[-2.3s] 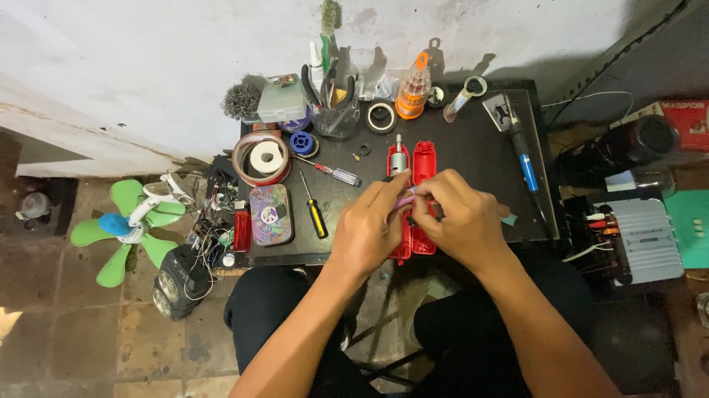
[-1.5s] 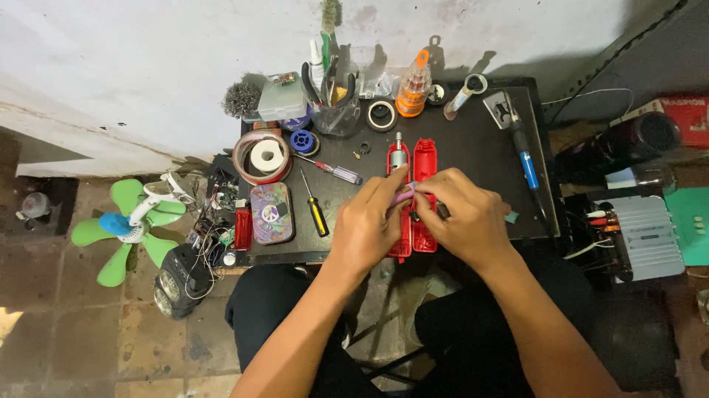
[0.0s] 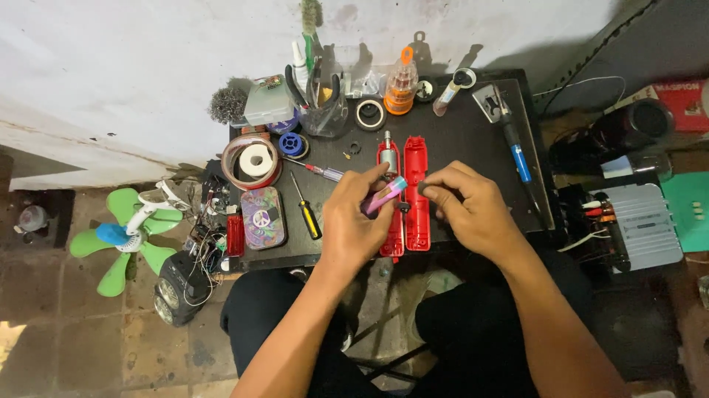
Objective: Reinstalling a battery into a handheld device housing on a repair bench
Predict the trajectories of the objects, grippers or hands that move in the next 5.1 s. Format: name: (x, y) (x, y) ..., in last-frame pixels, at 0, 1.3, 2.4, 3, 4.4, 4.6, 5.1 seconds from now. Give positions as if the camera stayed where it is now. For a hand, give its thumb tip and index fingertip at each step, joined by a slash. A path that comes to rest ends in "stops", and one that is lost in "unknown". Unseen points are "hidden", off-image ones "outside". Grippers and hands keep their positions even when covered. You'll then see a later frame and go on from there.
flat metal cutter blade: hidden (429, 199) (428, 199) (428, 199) (433, 194) (425, 197) (414, 202)
right hand: (428, 187)/(419, 192) (411, 200)/(410, 195) (409, 201)/(409, 198) (409, 197)/(411, 194) (407, 191)/(408, 181) (404, 190)/(401, 181) (403, 198)/(410, 189)

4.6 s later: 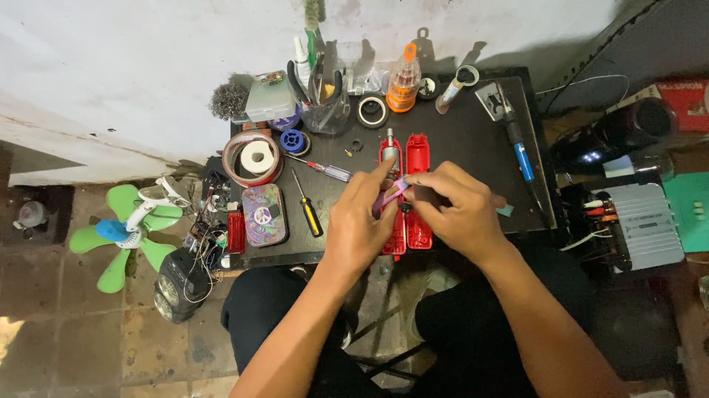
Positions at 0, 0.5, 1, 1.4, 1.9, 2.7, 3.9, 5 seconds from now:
pink cylindrical battery: (391, 195) (391, 196) (389, 195) (391, 195) (394, 197) (387, 194) (386, 199) (380, 181)
teal battery insulating tape: (404, 181) (405, 182) (402, 181) hidden hidden (401, 181) hidden (388, 175)
left hand: (393, 198)/(393, 160) (393, 199)/(394, 163) (393, 201)/(392, 164) (393, 201)/(394, 165) (396, 204)/(399, 169) (388, 200)/(392, 164) (397, 203)/(397, 184) (367, 176)/(383, 171)
right hand: (406, 188)/(403, 178) (406, 196)/(412, 187) (406, 188)/(409, 183) (410, 190)/(412, 186) (406, 189)/(416, 188) (402, 187)/(401, 178) (402, 185)/(403, 184) (398, 196)/(387, 204)

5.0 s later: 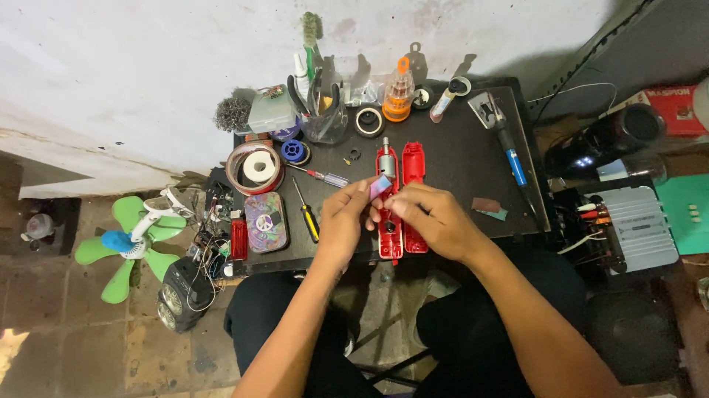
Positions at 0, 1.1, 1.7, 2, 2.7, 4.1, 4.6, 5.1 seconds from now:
pink cylindrical battery: (377, 188) (372, 195) (375, 194) (384, 195) (386, 190) stops
teal battery insulating tape: (384, 181) (380, 179) (386, 181) (396, 182) (395, 178) stops
left hand: (364, 183)/(380, 178) (363, 180)/(383, 189) (391, 189)/(393, 184) (389, 196)/(396, 180) (392, 194)/(387, 171) (400, 195)/(390, 174) stops
right hand: (393, 201)/(384, 209) (379, 205)/(390, 197) (434, 164)/(423, 168) (440, 168)/(428, 178) (405, 190)/(402, 187) (412, 199)/(409, 197) (408, 196)/(404, 196) (408, 194)/(404, 195)

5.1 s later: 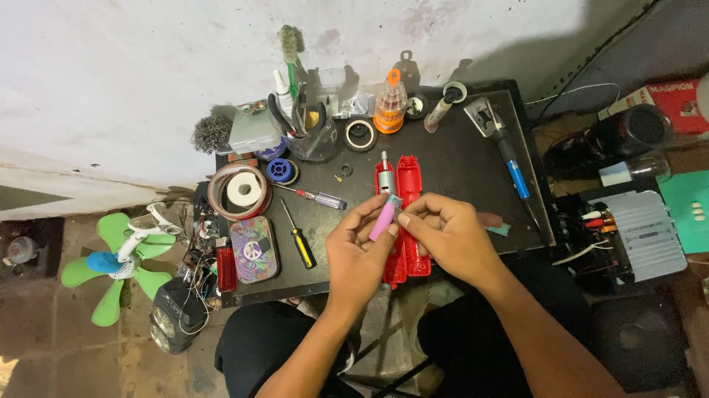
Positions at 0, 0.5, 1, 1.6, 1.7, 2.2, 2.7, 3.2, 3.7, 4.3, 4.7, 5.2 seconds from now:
pink cylindrical battery: (384, 219) (385, 218) (384, 216) (383, 217) (384, 219) (387, 220) (394, 225) (396, 229) (402, 233) (396, 222) (378, 215) (374, 210)
flat metal cutter blade: hidden hidden hidden hidden hidden (429, 200) (429, 198) (426, 197) (431, 202) (434, 186) (434, 192) (423, 251)
teal battery insulating tape: (394, 200) (395, 199) (391, 196) (391, 198) (391, 201) (398, 203) (408, 208) hidden hidden (418, 207) (402, 210) hidden
left hand: (397, 226)/(385, 197) (398, 225)/(385, 197) (395, 224)/(383, 196) (396, 225)/(384, 196) (397, 225)/(385, 198) (398, 227)/(387, 198) (401, 234)/(382, 189) (405, 236)/(388, 191) (409, 244)/(399, 195) (403, 234)/(388, 189) (385, 224)/(369, 188) (374, 215)/(368, 186)
right hand: (404, 218)/(400, 218) (403, 219)/(399, 219) (401, 213)/(398, 213) (402, 207)/(400, 208) (409, 200)/(405, 201) (405, 216)/(408, 193) (412, 215)/(408, 201) (411, 207)/(408, 203) (422, 212)/(422, 217) (420, 197)/(417, 200) (410, 198)/(411, 197) (454, 180)/(455, 181)

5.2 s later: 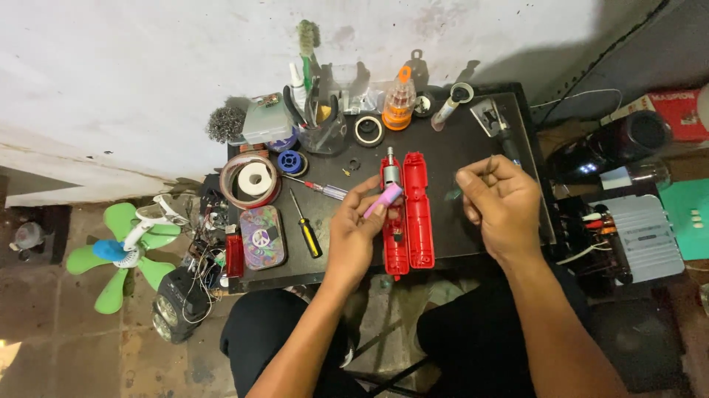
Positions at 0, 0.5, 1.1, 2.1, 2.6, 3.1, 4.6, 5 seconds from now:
pink cylindrical battery: (382, 201) (380, 202) (378, 211) (380, 213) (388, 211) (391, 215) (378, 196) (328, 174)
flat metal cutter blade: (429, 241) (417, 297) (409, 308) hidden hidden (439, 223) (453, 193) (453, 197)
left hand: (383, 206)/(378, 178) (368, 195)/(387, 188) (372, 199)/(389, 197) (374, 206)/(392, 203) (396, 217)/(389, 181) (404, 217)/(392, 180) (373, 198)/(375, 189) (321, 181)/(329, 175)
right hand: (462, 173)/(462, 174) (419, 318)/(413, 310) (415, 325)/(419, 318) (397, 333)/(383, 331) (426, 208)/(424, 190) (412, 209)/(408, 203) (422, 203)/(416, 198) (415, 214)/(411, 205)

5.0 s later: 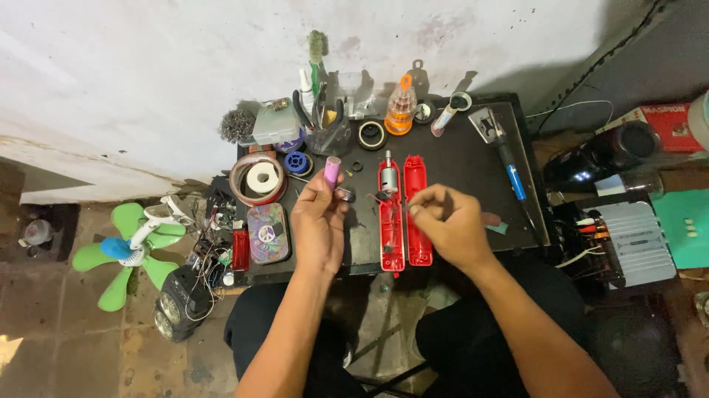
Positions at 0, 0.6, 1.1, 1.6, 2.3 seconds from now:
pink cylindrical battery: (331, 174) (362, 239) (343, 223) (342, 215) (353, 220)
flat metal cutter blade: (449, 197) (450, 202) (451, 207) (467, 220) hidden
left hand: (324, 180)/(332, 175) (383, 216)/(387, 219) (342, 182)/(362, 190) (341, 181)/(354, 182) (362, 214)/(364, 172)
right hand: (413, 213)/(409, 205) (436, 224)/(430, 220) (471, 208)/(467, 201) (473, 205)/(469, 198) (463, 214)/(460, 207)

